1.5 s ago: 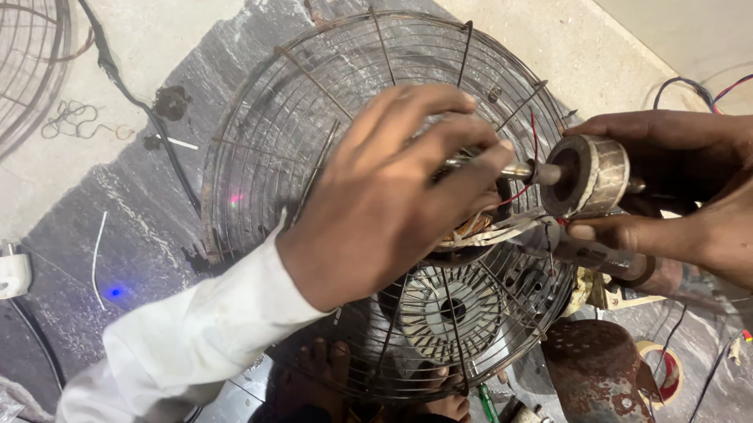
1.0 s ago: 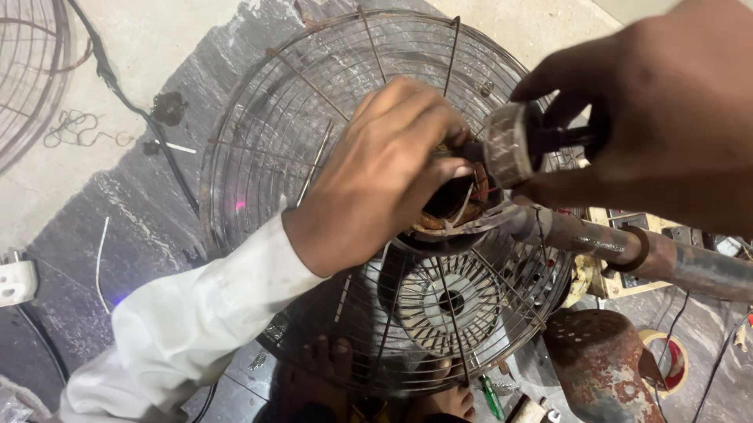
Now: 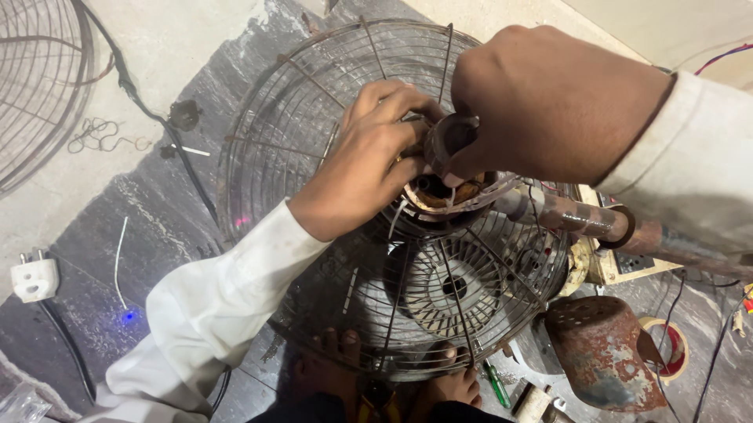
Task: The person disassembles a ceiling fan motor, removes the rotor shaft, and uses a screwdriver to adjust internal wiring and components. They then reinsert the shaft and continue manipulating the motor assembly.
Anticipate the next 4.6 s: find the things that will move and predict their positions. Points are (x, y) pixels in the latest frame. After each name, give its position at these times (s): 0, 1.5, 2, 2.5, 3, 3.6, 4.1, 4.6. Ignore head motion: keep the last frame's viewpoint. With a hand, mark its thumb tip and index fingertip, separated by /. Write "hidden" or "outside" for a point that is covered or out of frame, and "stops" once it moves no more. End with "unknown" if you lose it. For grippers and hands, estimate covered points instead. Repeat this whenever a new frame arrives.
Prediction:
metal rotor with shaft: (454, 146) (449, 158) (447, 165) (453, 160) (448, 154) (447, 161) (439, 164) (455, 160)
left hand: (415, 168)/(429, 151) (433, 199)/(431, 163) (405, 176)/(420, 167) (413, 173)/(429, 167) (412, 167)/(430, 153) (408, 177)/(432, 170) (411, 176)/(424, 158) (392, 163)/(415, 151)
right hand: (463, 165)/(500, 128) (462, 155)/(473, 135) (460, 156)/(494, 138) (453, 151)/(488, 143) (449, 142)/(494, 148) (450, 158)/(489, 158) (444, 162)/(481, 162) (470, 161)/(505, 167)

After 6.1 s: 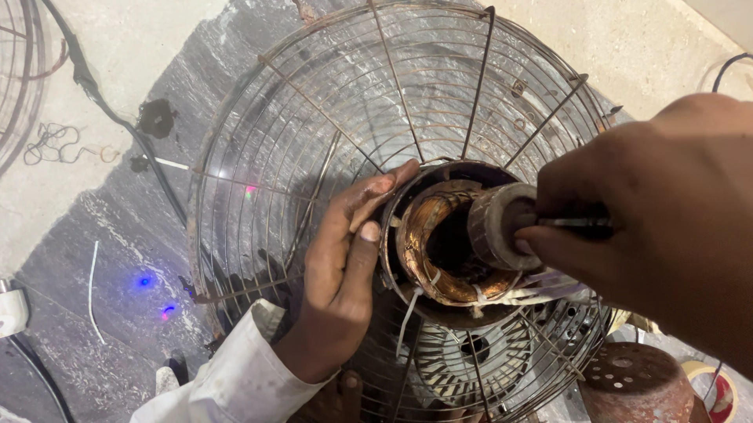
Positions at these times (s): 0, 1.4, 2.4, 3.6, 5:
metal rotor with shaft: (506, 227) (509, 229) (468, 243) (455, 239) (464, 242)
left hand: (371, 220)/(391, 177) (373, 221)/(394, 180) (371, 218)/(393, 180) (467, 290)/(459, 184) (447, 252)/(458, 176)
right hand: (528, 239)/(543, 237) (532, 242)/(552, 238) (517, 262)/(541, 273) (541, 239)/(534, 208) (492, 274)/(460, 210)

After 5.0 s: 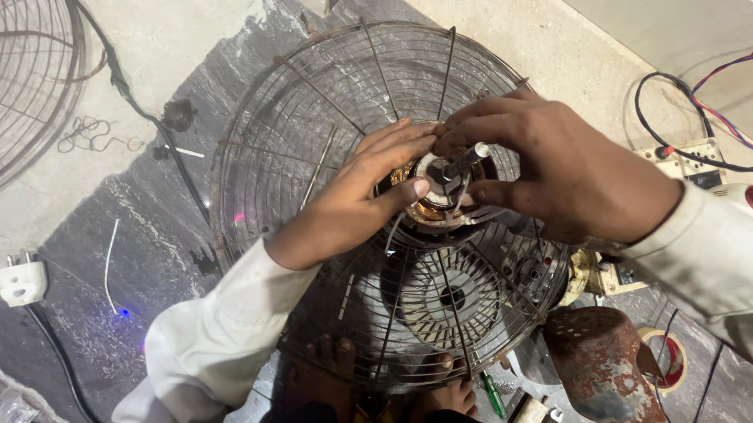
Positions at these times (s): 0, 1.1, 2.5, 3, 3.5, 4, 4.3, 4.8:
left hand: (430, 184)/(437, 133) (433, 166)/(443, 133) (428, 170)/(412, 132) (430, 170)/(417, 131) (428, 170)/(414, 130) (428, 170)/(411, 130) (426, 169)/(410, 126) (431, 175)/(416, 131)
right hand: (464, 196)/(439, 146) (472, 200)/(449, 141) (487, 185)/(486, 146) (477, 189)/(477, 163) (503, 208)/(514, 222) (501, 210)/(506, 217) (491, 189)/(502, 177) (474, 194)/(489, 165)

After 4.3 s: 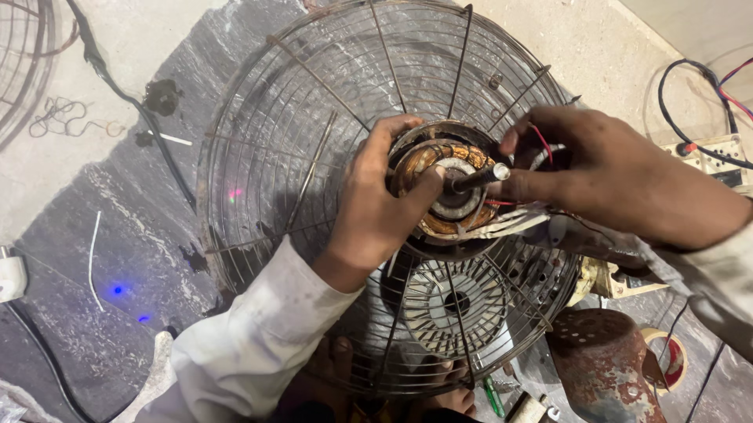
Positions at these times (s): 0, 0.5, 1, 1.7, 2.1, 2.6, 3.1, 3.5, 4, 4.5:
metal rotor with shaft: (453, 188) (454, 190) (455, 194) (456, 196) (453, 194) (451, 193) (444, 202) (443, 201) (456, 191) (451, 190)
left hand: (440, 171)/(424, 121) (445, 180)/(430, 127) (449, 182)/(431, 129) (439, 184)/(430, 125) (439, 183)/(429, 127) (437, 193)/(436, 135) (433, 195)/(425, 144) (430, 194)/(424, 137) (437, 195)/(433, 123) (407, 160)/(439, 141)
right hand: (509, 193)/(520, 180) (488, 197)/(504, 162) (497, 186)/(498, 176) (486, 183)/(494, 179) (486, 181)/(484, 173) (487, 192)/(488, 151) (483, 194)/(476, 178) (494, 192)/(488, 152) (473, 192)/(491, 143) (475, 191)/(489, 140)

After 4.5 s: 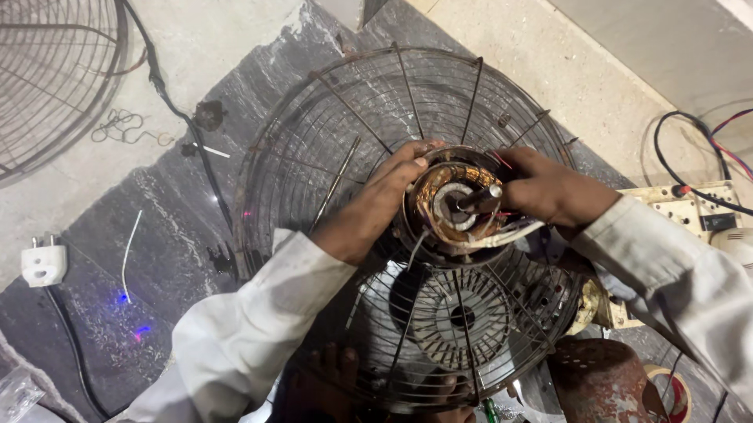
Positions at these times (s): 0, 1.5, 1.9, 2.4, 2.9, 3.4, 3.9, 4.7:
metal rotor with shaft: (456, 206) (462, 196) (471, 203) (468, 202) (463, 205) (467, 225) (435, 219) (460, 194)
green-handled screwdriver: (488, 410) (488, 410) (541, 370) (696, 251) (568, 180) (545, 386) (519, 375) (486, 361)
claw hammer: hidden hidden hidden hidden hidden hidden outside (738, 140)
white cylindrical capacitor: hidden (560, 406) (538, 395) stops
left hand: (419, 167)/(447, 155) (445, 184)/(472, 148) (463, 179)/(494, 166) (482, 195)/(491, 174) (468, 197)/(480, 176) (492, 200)/(490, 204) (470, 196)/(472, 201) (455, 198)/(477, 169)
right hand: (477, 204)/(491, 164) (546, 421)/(576, 401) (484, 392)/(496, 369) (670, 278)/(688, 257) (586, 159)/(604, 144) (565, 353)/(581, 358) outside (644, 220)/(648, 212)

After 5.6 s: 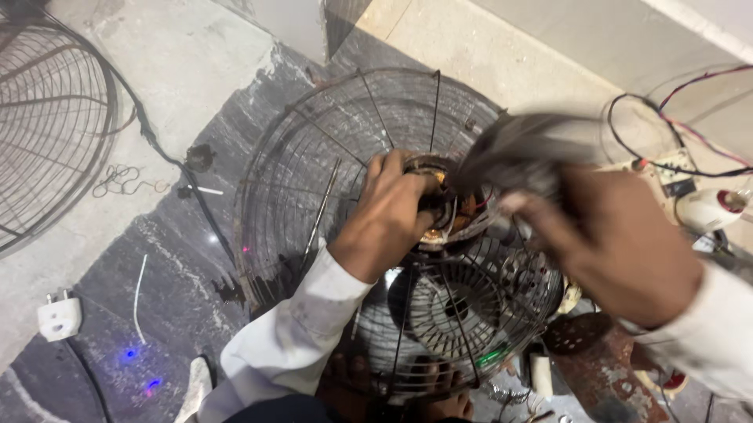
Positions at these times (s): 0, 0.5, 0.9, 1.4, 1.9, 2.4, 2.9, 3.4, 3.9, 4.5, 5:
claw hammer: (524, 159) (515, 159) (571, 138) (601, 344) (536, 399) (505, 400) stops
left hand: (429, 217)/(437, 189) (429, 214)/(431, 185) (432, 215)/(432, 194) (415, 186)/(415, 143) (408, 170)/(418, 146) (402, 175)/(384, 200) (401, 167)/(388, 194) (401, 167)/(388, 187) (393, 163)/(384, 197) (404, 170)/(382, 185) (405, 172)/(384, 192)
right hand: (504, 193)/(532, 180) (506, 194)/(532, 185) (566, 186)/(573, 192) (596, 345)/(598, 344) (526, 397)/(527, 399) (560, 320)/(541, 322) (451, 289)/(437, 260) (469, 300)/(444, 275) (505, 233)/(501, 213) (478, 157)/(469, 162) (478, 174)/(460, 173)

